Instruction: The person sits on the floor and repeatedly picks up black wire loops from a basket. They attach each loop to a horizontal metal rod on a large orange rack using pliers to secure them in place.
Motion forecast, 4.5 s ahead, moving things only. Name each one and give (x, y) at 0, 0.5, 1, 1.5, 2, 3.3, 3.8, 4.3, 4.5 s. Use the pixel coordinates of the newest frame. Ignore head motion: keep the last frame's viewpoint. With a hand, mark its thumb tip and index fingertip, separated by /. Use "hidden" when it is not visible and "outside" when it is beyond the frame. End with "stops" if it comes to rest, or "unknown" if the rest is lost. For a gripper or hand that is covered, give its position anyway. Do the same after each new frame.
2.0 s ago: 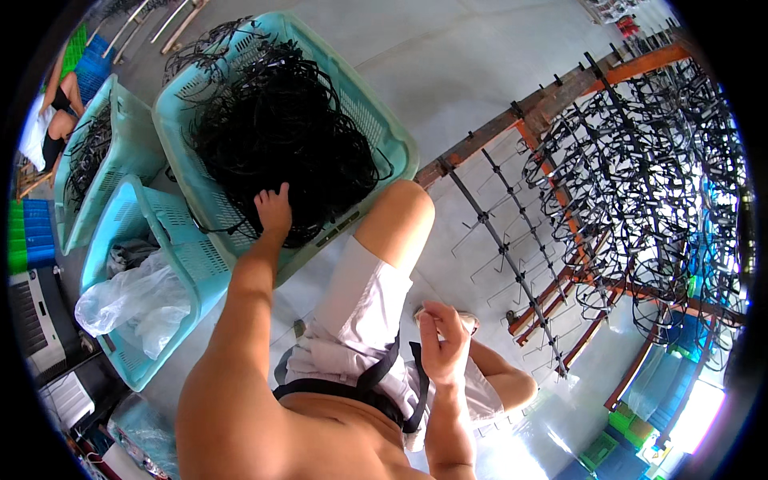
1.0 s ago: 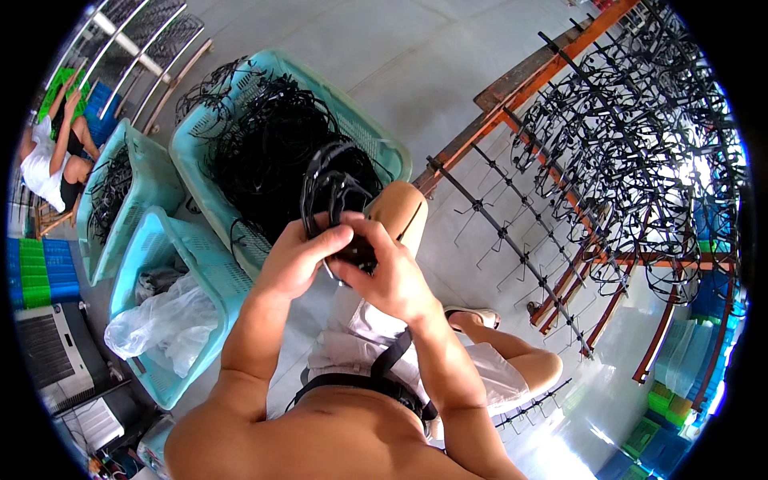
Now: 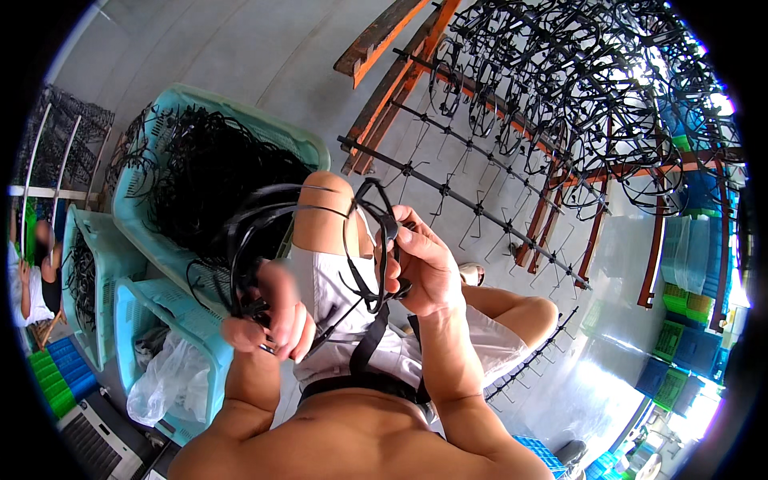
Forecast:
bunch of black eyeglass frames: (258, 246) (299, 225) (307, 215) (245, 208) (303, 211) (313, 198) (311, 161) (316, 153) (316, 148)
black eyeglass frame: (372, 240) (383, 189) (395, 232) (448, 150) (425, 132) (400, 153) stops
left hand: (260, 338)/(285, 260) (312, 272)/(321, 257) (283, 256)/(313, 216) (228, 229)/(247, 154) (357, 190)/(355, 170) (365, 194)/(363, 171) stops
right hand: (403, 230)/(396, 219) (397, 200)/(385, 203) (429, 257)/(418, 248) (488, 153)/(478, 146) (467, 117)/(452, 115) (397, 145)/(395, 149) stops

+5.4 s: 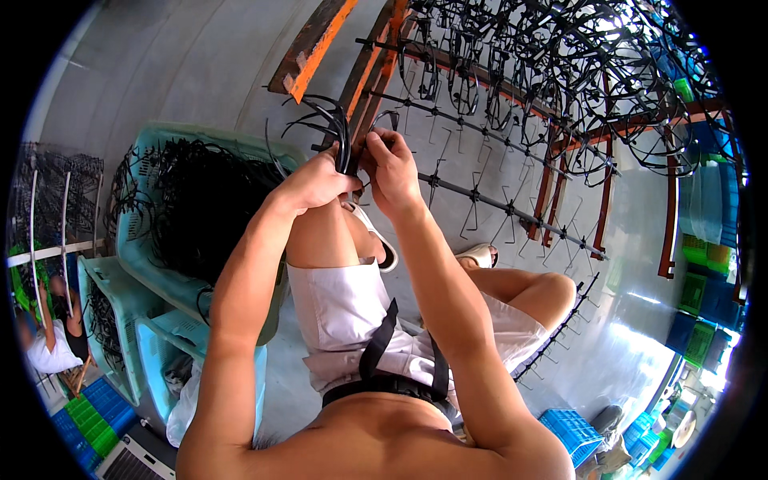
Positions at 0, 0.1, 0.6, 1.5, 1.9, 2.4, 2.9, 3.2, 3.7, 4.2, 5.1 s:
bunch of black eyeglass frames: (326, 130) (325, 128) (260, 176) (309, 321) (339, 267) (366, 251) (361, 245) (362, 243) (359, 247) (352, 213) (370, 240)
black eyeglass frame: (378, 138) (379, 138) (373, 158) stops
black eyeglass frame: hidden hidden hidden (424, 301) (435, 150) (428, 170) (431, 163) (431, 163) (432, 164) (429, 163) (422, 173)
left hand: (360, 184)/(368, 166) (359, 184)/(367, 168) (311, 183)/(324, 173) (279, 337)/(309, 346) (407, 255)/(397, 229) (414, 242)/(412, 230) (412, 234)/(410, 226) (411, 233)/(410, 226) (409, 230)/(406, 218) (419, 219)/(396, 199) (406, 226)/(395, 199)
right hand: (373, 133)/(372, 132) (373, 131)/(372, 131) (364, 173)/(376, 154) (483, 316)/(475, 314) (453, 127)/(443, 124) (418, 183)/(419, 177) (424, 172)/(422, 170) (422, 169)/(419, 167) (424, 173)/(419, 171) (426, 169)/(418, 173) (419, 170)/(411, 175)

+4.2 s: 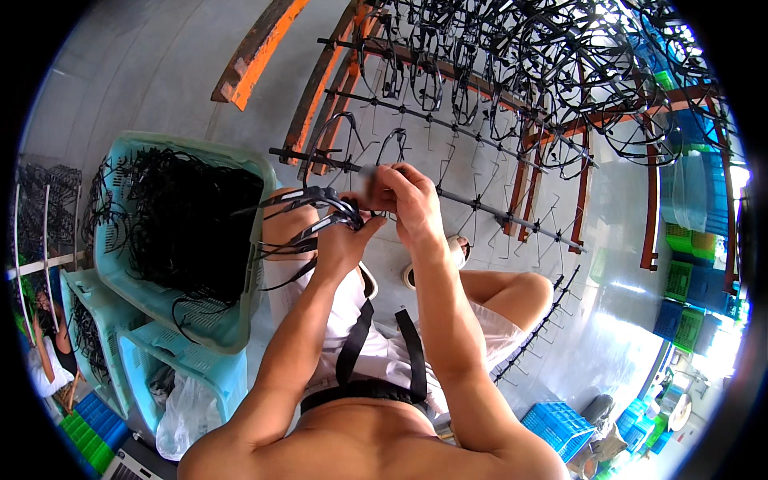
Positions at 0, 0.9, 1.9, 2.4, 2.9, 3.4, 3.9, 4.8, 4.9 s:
bunch of black eyeglass frames: (314, 216) (334, 243) (332, 250) (326, 250) (316, 271) (327, 282) (323, 276) (316, 229) (316, 230)
black eyeglass frame: hidden hidden hidden hidden hidden (372, 265) (510, 304) (433, 177) (430, 177)
left hand: (383, 219)/(359, 200) (371, 227)/(359, 200) (375, 220)/(357, 197) (378, 235)/(362, 211) (328, 275)/(341, 227) (349, 296)/(375, 258) (386, 309)/(385, 294) (377, 217)/(369, 211) (377, 217)/(367, 210)
right hand: (386, 168)/(379, 172) (378, 170)/(371, 175) (378, 174)/(372, 180) (384, 162)/(375, 166) (358, 285)/(355, 256) (392, 281)/(388, 273) (514, 276)/(487, 274) (435, 160)/(430, 165) (432, 158)/(427, 163)

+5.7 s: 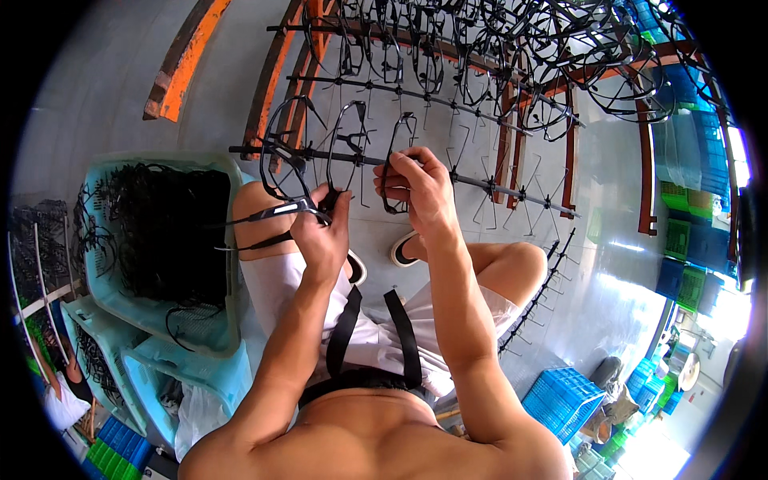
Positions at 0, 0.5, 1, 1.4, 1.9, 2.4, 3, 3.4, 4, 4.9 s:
bunch of black eyeglass frames: (286, 214) (281, 209) (280, 207) (288, 216) (283, 279) hidden hidden hidden hidden hidden
black eyeglass frame: hidden hidden hidden hidden (355, 272) (461, 161) (451, 167) (450, 172) stops
black eyeglass frame: hidden hidden hidden hidden hidden (351, 266) (331, 229) (332, 226) (335, 221) (495, 174)
left hand: (346, 194)/(334, 189) (347, 193)/(337, 191) (348, 192)/(337, 188) (342, 202)/(332, 192) (325, 287)/(322, 226) (409, 245)/(387, 211) (406, 211)/(395, 208) (403, 205)/(395, 205) (403, 207)/(392, 204) (451, 217)/(435, 209)
right hand: (398, 153)/(396, 159) (401, 161)/(398, 168) (402, 163)/(397, 168) (416, 158)/(429, 147) (373, 266)/(362, 262) (499, 156)/(484, 163) (457, 150)/(449, 158) (458, 163)/(451, 171) (463, 162)/(452, 167) (505, 168)/(497, 166)

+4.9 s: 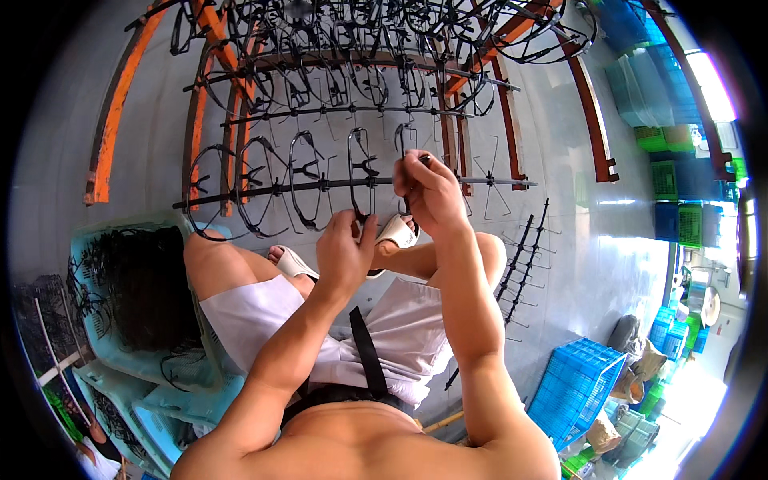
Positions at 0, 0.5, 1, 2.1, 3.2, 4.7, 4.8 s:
black eyeglass frame: hidden hidden hidden hidden hidden (219, 254) (412, 189)
left hand: (376, 221)/(359, 218) (371, 220)/(360, 227) (371, 211)/(359, 220) (366, 210)/(355, 215) (183, 272)/(171, 269) (165, 345)/(152, 355) (175, 367)/(169, 375)
right hand: (413, 157)/(408, 158) (409, 155)/(406, 158) (404, 160)/(405, 163) (413, 170)/(412, 173) (390, 245)/(392, 225) (327, 284)/(298, 250) (497, 232)/(476, 188)

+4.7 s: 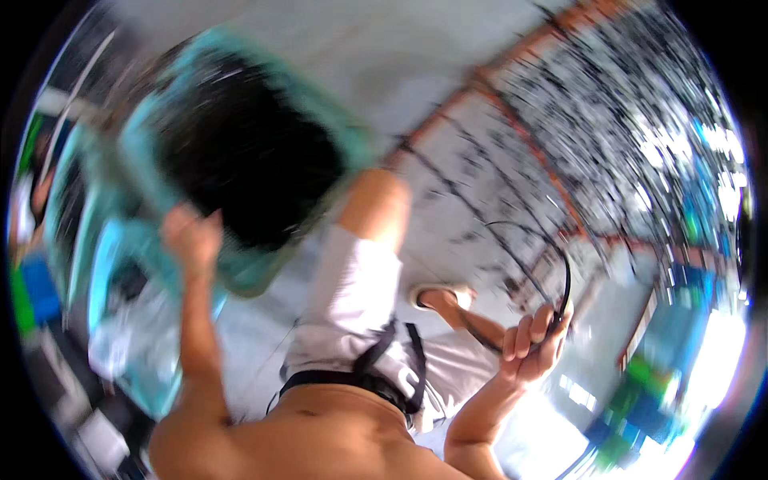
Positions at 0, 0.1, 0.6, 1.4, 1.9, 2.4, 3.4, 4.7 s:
black eyeglass frame: (552, 276) (597, 310) (558, 293) (551, 288) (550, 290) (549, 294) (560, 301) (560, 301)
black eyeglass frame: hidden hidden (262, 297) (479, 280) (479, 275) (491, 269) (530, 328) (570, 302)
left hand: (215, 213)/(190, 208) (188, 234)/(173, 234) (252, 268)/(276, 241) (510, 303)/(508, 291) (512, 300)/(502, 296) (521, 298)/(510, 294) (538, 347)/(536, 315) (533, 320)/(524, 316)
right hand: (566, 330)/(562, 303) (601, 349)/(604, 325) (577, 297)/(573, 292) (559, 287)/(555, 285) (551, 294)/(549, 291) (553, 298)/(548, 298) (535, 359)/(520, 339) (570, 304)/(566, 302)

